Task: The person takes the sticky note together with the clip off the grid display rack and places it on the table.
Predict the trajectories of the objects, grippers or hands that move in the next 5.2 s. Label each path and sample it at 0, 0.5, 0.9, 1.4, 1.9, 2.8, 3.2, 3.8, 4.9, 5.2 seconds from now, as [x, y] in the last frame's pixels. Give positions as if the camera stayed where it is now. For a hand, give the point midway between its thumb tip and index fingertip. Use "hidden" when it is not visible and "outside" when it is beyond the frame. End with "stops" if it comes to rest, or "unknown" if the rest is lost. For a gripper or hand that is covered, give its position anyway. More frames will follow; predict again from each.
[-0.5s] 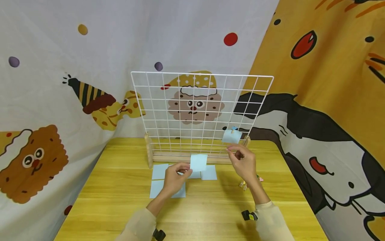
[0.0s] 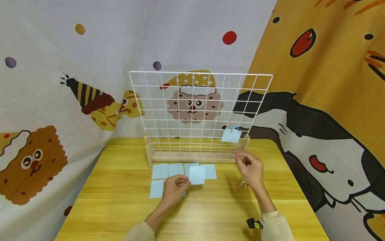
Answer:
light blue sticky note: [197, 175] [196, 193] [195, 189] [196, 193] [195, 193] [196, 192] [194, 190] stops
wooden clip with pink decoration: [234, 156] [244, 163] [246, 167] [246, 168] [246, 169] [247, 169] [249, 171] [252, 176] [251, 189] [251, 189]
left hand: [191, 182] [189, 193] [188, 190] [188, 195] [186, 193] [187, 197] stops
right hand: [237, 157] [246, 164] [250, 168] [249, 170] [250, 170] [250, 170] [251, 172] [256, 176] [255, 187] [255, 187]

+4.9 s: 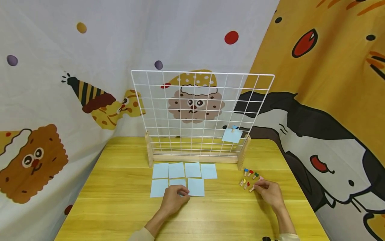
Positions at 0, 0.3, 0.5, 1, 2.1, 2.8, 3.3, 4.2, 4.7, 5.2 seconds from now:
left hand: [190, 196] [190, 197] [190, 197] [188, 197] [190, 182] [204, 163] [210, 153] [222, 143] [224, 142] [225, 141]
right hand: [256, 187] [256, 187] [256, 187] [256, 186] [256, 176] [247, 155] [242, 145] [237, 132] stops

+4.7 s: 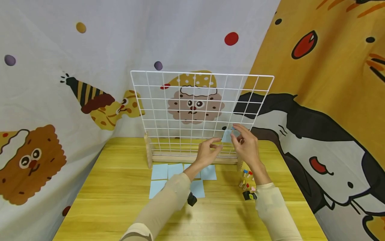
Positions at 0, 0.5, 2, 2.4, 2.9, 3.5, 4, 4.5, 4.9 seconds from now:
light blue sticky note: [227, 136] [227, 136] [231, 137] [230, 140] [225, 145] [215, 159] [210, 174] [211, 184] [211, 187]
wooden clip with light blue decoration: [233, 128] [234, 128] [234, 130] [236, 132] [242, 140] [247, 155] [254, 169] [259, 180] [260, 184]
left hand: [223, 143] [225, 143] [225, 141] [223, 145] [217, 151] [208, 165] [205, 181] [205, 192] [206, 194]
right hand: [234, 130] [234, 131] [236, 130] [239, 131] [244, 142] [251, 156] [256, 169] [263, 181] [263, 185]

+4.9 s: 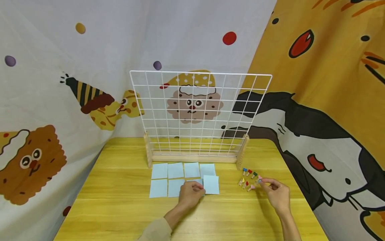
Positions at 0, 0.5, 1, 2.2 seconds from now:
wooden clip with light blue decoration: [259, 182] [260, 187] [260, 193] [257, 192]
right hand: [262, 182] [263, 187] [264, 191] [261, 189]

